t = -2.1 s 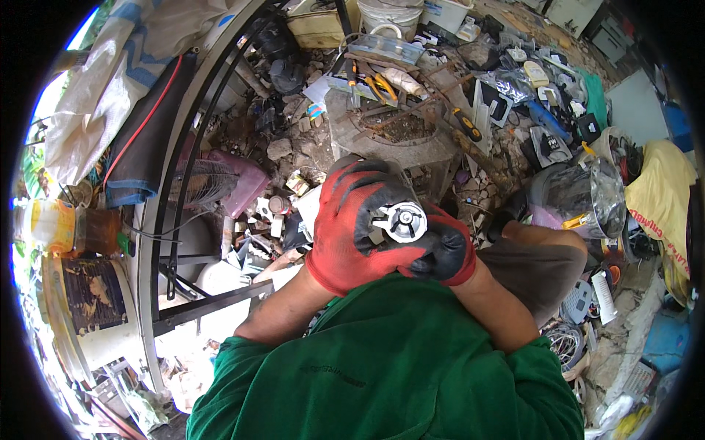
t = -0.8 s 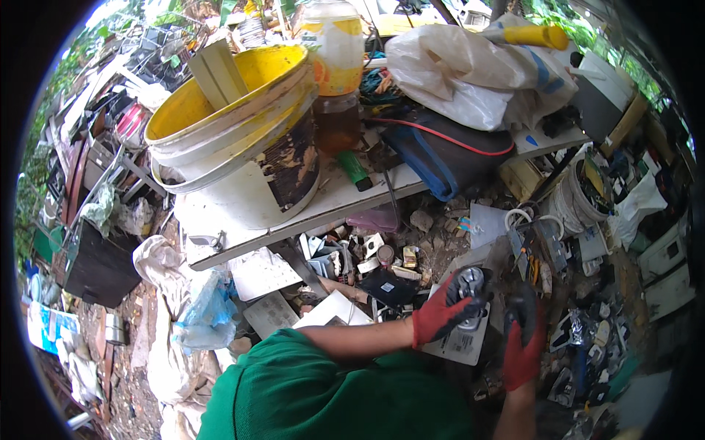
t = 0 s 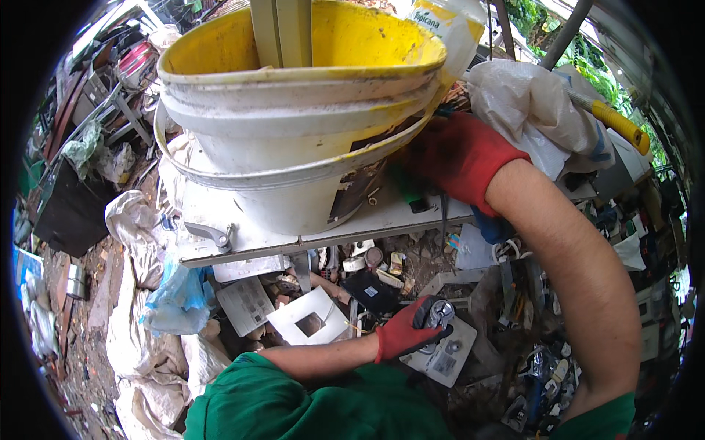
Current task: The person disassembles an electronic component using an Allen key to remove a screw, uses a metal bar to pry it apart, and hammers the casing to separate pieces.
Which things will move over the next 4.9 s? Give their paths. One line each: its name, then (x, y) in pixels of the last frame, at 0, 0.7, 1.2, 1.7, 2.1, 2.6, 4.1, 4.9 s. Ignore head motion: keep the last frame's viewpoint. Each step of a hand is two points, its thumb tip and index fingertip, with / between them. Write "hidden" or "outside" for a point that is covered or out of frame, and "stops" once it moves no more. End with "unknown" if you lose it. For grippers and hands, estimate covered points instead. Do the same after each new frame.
silver metal mounting bracket: (437, 319) (444, 308) (494, 278) (492, 302) (507, 283) (510, 274) (491, 261) (491, 303)
white woven sack with blue stripes: (534, 115) (534, 115) (534, 115) (535, 87) (532, 78) (526, 86) (485, 67) (485, 67)
dark tool pouch with blue trim: (492, 223) (492, 223) (494, 182) (505, 186) stops
left hand: (441, 332)/(443, 305) (444, 323)/(447, 277) (492, 297)/(484, 241) (486, 316)/(496, 264) (499, 301)/(501, 247) (502, 293)/(506, 246) (490, 278)/(495, 238) (483, 310)/(497, 300)
right hand: (426, 163)/(408, 154) (528, 166)/(525, 141) (537, 245)/(533, 206) (559, 152)/(553, 121) (559, 126)/(552, 99) (563, 155)/(549, 122) (578, 279)/(571, 262) (519, 331)/(517, 330)

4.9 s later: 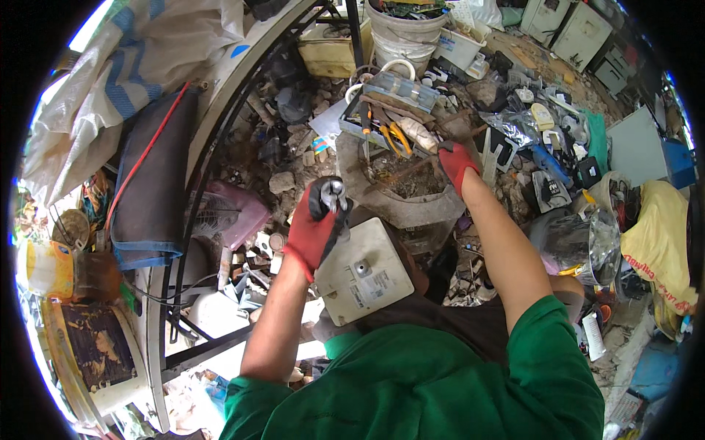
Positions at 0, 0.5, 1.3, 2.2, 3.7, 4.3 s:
silver metal mounting bracket: (334, 200) (311, 221) (320, 219) (377, 167) (332, 129) (368, 147)
small whitish wrapped bundle: (416, 133) (416, 133) (441, 100) (463, 156) (469, 155) hidden
left hand: (335, 215)/(336, 189) (317, 223)/(315, 208) (320, 217)/(314, 192) (379, 149)/(390, 141) (346, 109)/(358, 109) (372, 152)/(370, 135)
right hand: (439, 146)/(440, 145) (439, 165)/(451, 135) (468, 104)/(462, 100) (474, 179)/(484, 155) (421, 127)/(410, 109) (411, 117)/(401, 74)

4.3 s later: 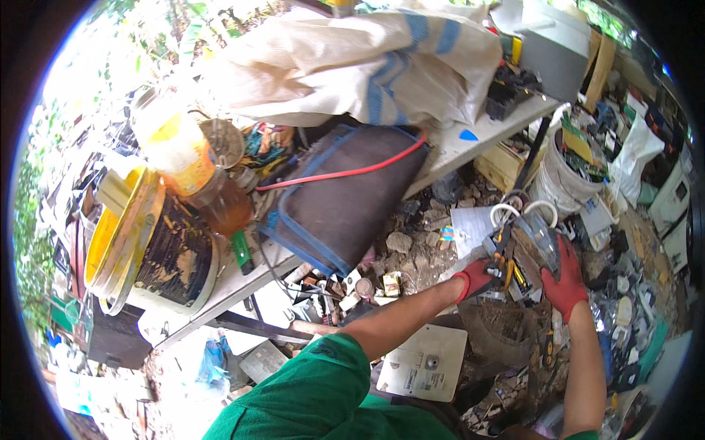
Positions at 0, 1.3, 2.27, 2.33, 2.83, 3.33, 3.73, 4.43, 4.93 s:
silver metal mounting bracket: (495, 272) (367, 331) (363, 353) (363, 354) (351, 343) (341, 341) (348, 339) (351, 341) (364, 354)
white woven sack with blue stripes: (358, 68) (372, 5) (330, 25) (355, 16) stops
dark tool pouch with blue trim: (347, 196) (347, 196) (347, 196) (347, 196) (347, 196) (456, 162) (476, 123) (331, 200) (343, 177)
left hand: (496, 279)/(502, 262) (366, 339)/(361, 308) (363, 352)/(372, 328) (363, 353)/(373, 328) (350, 343)/(354, 303) (342, 340)/(345, 296) (346, 338)/(354, 306) (346, 339)/(354, 306) (362, 352)/(376, 321)
right hand: (544, 274)/(558, 235) outside (343, 12)/outside (339, 13)/outside (383, 294)/(367, 238) (503, 216)/(524, 173) (533, 194)/(553, 170) (340, 283)/(329, 260) (371, 269)/(367, 220)

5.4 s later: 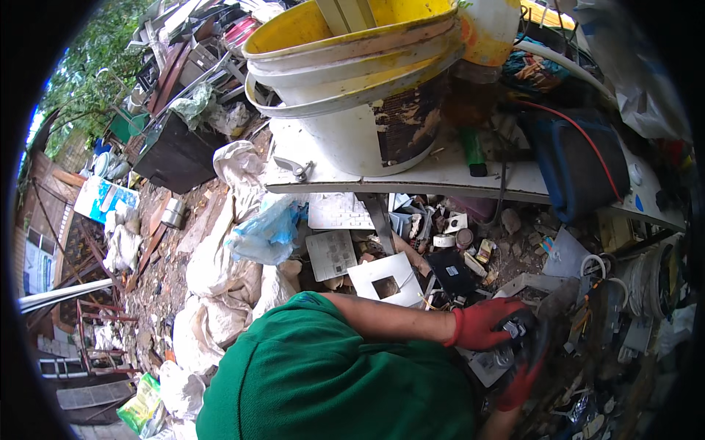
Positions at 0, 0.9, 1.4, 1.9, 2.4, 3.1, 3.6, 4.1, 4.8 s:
silver metal mounting bracket: (511, 335) (518, 397) (512, 404) (513, 404) (504, 396) (532, 371) (535, 394) (524, 419) (514, 418)
left hand: (508, 337)/(528, 317) (513, 380)/(514, 373) (497, 392)/(528, 381) (499, 397)/(530, 387) (496, 389)/(522, 378) (538, 364)/(543, 355) (517, 390)/(540, 374) (508, 420)/(534, 403) (493, 426)/(524, 401)
right hand: (525, 354)/(543, 322) (503, 408)/(526, 392) (511, 419)/(523, 397) (515, 416)/(522, 395) (506, 403)/(507, 382) (522, 372)/(537, 355) (530, 412)/(540, 390) (534, 420)/(531, 401) (526, 422)/(528, 396)

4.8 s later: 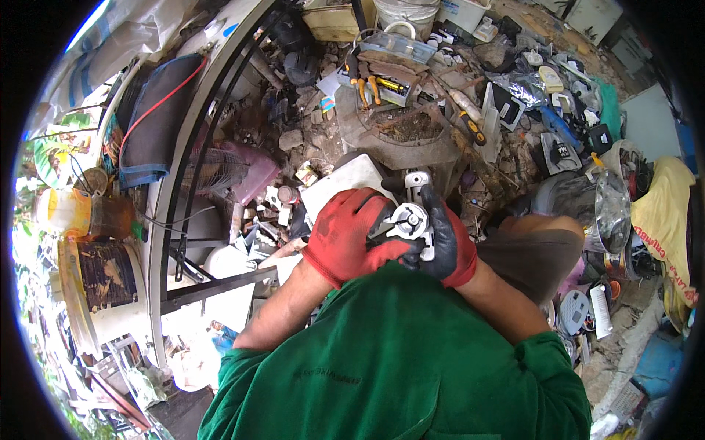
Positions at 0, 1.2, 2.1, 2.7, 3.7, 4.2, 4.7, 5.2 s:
silver metal mounting bracket: (413, 219) (423, 223) (396, 255) (403, 264) (404, 258) (399, 251) (411, 227) (362, 227)
left hand: (408, 252)/(388, 205) (395, 250)/(395, 198) (399, 285)/(393, 227) (393, 289)/(398, 233) (395, 288)/(397, 234) (388, 283)/(389, 229) (393, 246)/(377, 195) (355, 239)/(373, 209)
right hand: (432, 200)/(392, 195) (429, 236)/(433, 185) (421, 268)/(410, 211) (416, 292)/(416, 229) (419, 284)/(412, 223) (414, 283)/(408, 216) (423, 262)/(429, 197) (403, 250)/(382, 187)

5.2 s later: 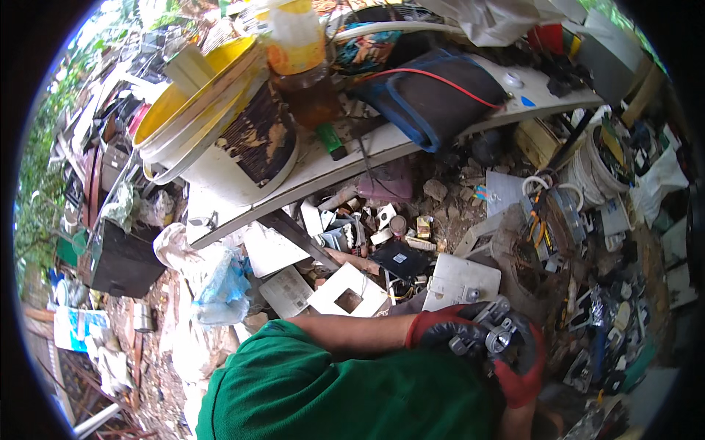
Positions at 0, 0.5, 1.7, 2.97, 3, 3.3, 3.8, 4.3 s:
silver metal mounting bracket: (487, 330) (432, 273) (381, 257) (423, 262) (422, 262) (419, 262) (417, 258) (418, 269)
small Allen key: hidden hidden hidden (442, 282) (442, 282) (451, 282) (465, 281) (452, 214)
left hand: (478, 334)/(499, 323) (420, 283)/(443, 255) (363, 262)/(403, 229) (415, 270)/(444, 242) (415, 270)/(444, 243) (410, 270)/(430, 260) (405, 255)/(426, 255) (405, 264)/(428, 251)
right hand: (497, 366)/(523, 319) (447, 161)/(421, 131) (357, 68)/(347, 57) (453, 303)/(451, 279) (453, 303)/(451, 278) (445, 307)/(447, 277) (472, 303)/(474, 269) (489, 231)/(473, 198)

